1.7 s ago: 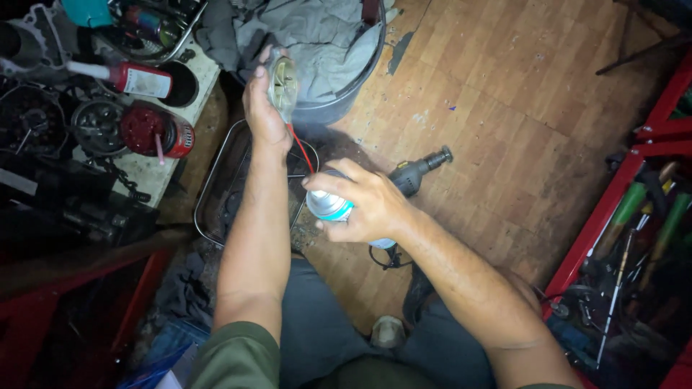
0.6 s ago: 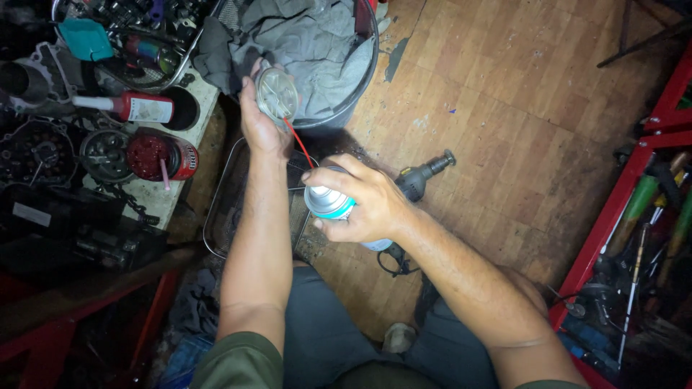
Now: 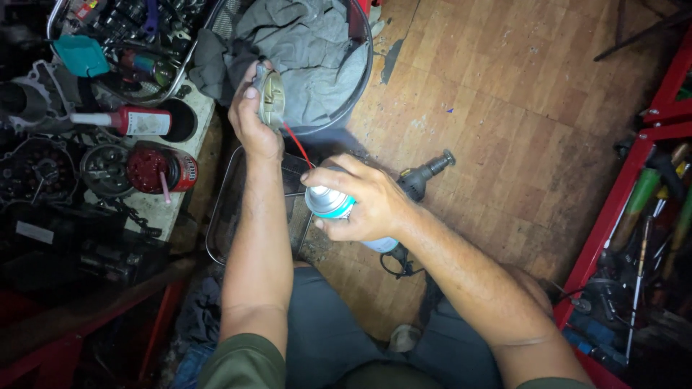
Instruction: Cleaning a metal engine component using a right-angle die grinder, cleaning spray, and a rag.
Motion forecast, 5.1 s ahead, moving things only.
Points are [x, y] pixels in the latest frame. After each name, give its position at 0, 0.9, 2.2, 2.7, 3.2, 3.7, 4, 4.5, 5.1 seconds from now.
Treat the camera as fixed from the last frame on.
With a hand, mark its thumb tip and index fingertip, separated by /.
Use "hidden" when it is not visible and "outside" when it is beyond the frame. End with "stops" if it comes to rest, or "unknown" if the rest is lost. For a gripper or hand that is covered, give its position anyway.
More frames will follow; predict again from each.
round finned metal engine cover: [270, 98] [271, 88] [273, 96] [255, 87] [257, 81] [259, 84] [275, 93] [285, 94] [289, 97]
spray can with red straw: [341, 205] [346, 203] [346, 201] [333, 206] [340, 204] [339, 207] [352, 200] [355, 204] [355, 211]
left hand: [250, 96]/[261, 66] [252, 88]/[261, 58] [272, 95]/[269, 66] [219, 72]/[233, 57] [222, 80]/[243, 65] [222, 78]/[257, 60] [241, 79]/[260, 54] [264, 82]/[272, 55] [279, 93]/[283, 65]
right hand: [325, 220]/[309, 179] [330, 216]/[315, 178] [320, 216]/[309, 172] [318, 224]/[298, 193] [325, 222]/[306, 184] [323, 226]/[306, 186] [331, 212]/[319, 169] [331, 222]/[322, 179] [334, 231]/[321, 188]

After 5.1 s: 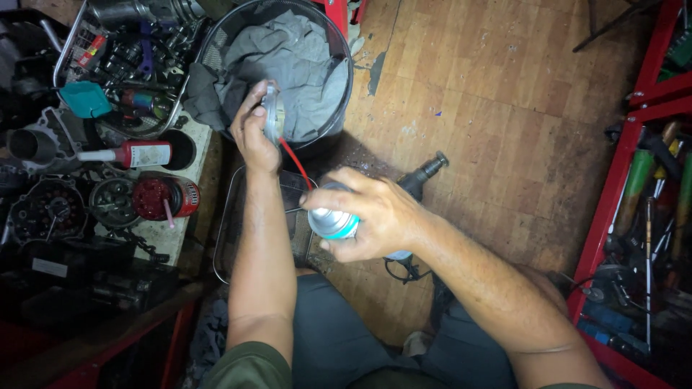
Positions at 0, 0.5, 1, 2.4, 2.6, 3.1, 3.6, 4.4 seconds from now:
round finned metal engine cover: [274, 115] [257, 117] [253, 123] [141, 245] [149, 231] [136, 184] [158, 231] [194, 260]
spray can with red straw: [342, 219] [345, 220] [337, 193] [96, 308] [96, 308] [96, 308] hidden hidden
gray rag: hidden hidden hidden [226, 113] [226, 185] [174, 221] [240, 251] [246, 245]
left hand: [263, 111]/[265, 84] [223, 108]/[237, 81] [225, 110]/[224, 90] [147, 253]/[140, 226] [142, 235]/[141, 203] [128, 185]/[133, 159] [165, 225]/[160, 207] [163, 258]/[187, 224]
right hand: [325, 241]/[306, 200] [327, 240]/[310, 199] [337, 213]/[332, 155] [245, 76]/[240, 80] [244, 202]/[239, 203] [170, 229]/[166, 220] [246, 226]/[250, 225] [233, 219]/[233, 216]

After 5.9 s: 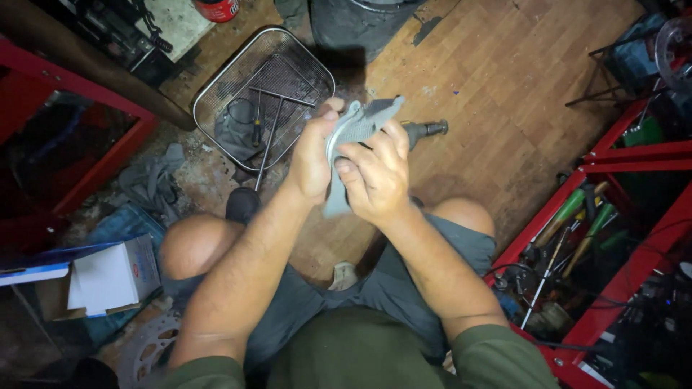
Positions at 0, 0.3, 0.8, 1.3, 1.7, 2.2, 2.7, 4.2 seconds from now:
round finned metal engine cover: [338, 135] [338, 144] [336, 142] [341, 141] [341, 142] [346, 135] [331, 128] [322, 133]
gray rag: [359, 140] [354, 148] [361, 147] [364, 165] [352, 160] [378, 119] [348, 146] [344, 163]
left hand: [335, 118]/[350, 114] [343, 123]/[357, 116] [327, 118]/[343, 113] [334, 125]/[351, 110] [337, 125]/[350, 114] [330, 119]/[346, 101] [309, 120]/[335, 95] [287, 138]/[321, 97]
right hand: [338, 160]/[336, 147] [338, 160]/[337, 144] [357, 150]/[352, 140] [379, 150]/[372, 149] [355, 153]/[353, 153] [353, 143]/[354, 134] [325, 173]/[325, 161] [373, 153]/[364, 141]

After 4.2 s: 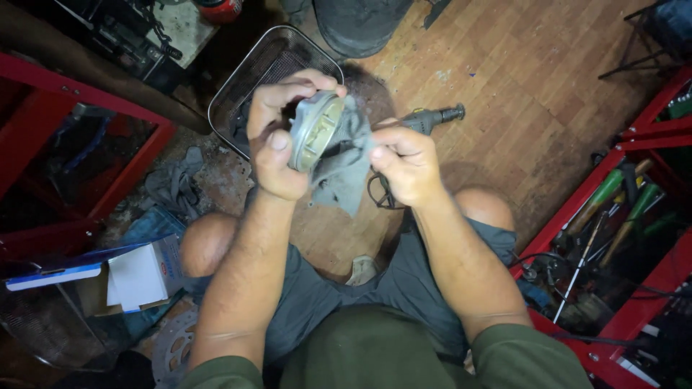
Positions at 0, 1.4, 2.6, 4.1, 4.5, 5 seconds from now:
round finned metal engine cover: [317, 131] [421, 88] [400, 119] [364, 104] [356, 102] hidden
gray rag: [346, 160] [359, 90] [381, 110] [308, 82] [314, 88] [342, 61]
left hand: [283, 138]/[314, 96] [365, 127]/[351, 76] [386, 148]/[361, 97] [335, 113]/[313, 84] [302, 79]/[301, 88] [334, 93]/[318, 80]
right hand: [373, 148]/[364, 137] [441, 61]/[417, 66] [393, 61]/[364, 61] [406, 87]/[386, 52] [370, 93]/[354, 76] [370, 38]/[370, 17]

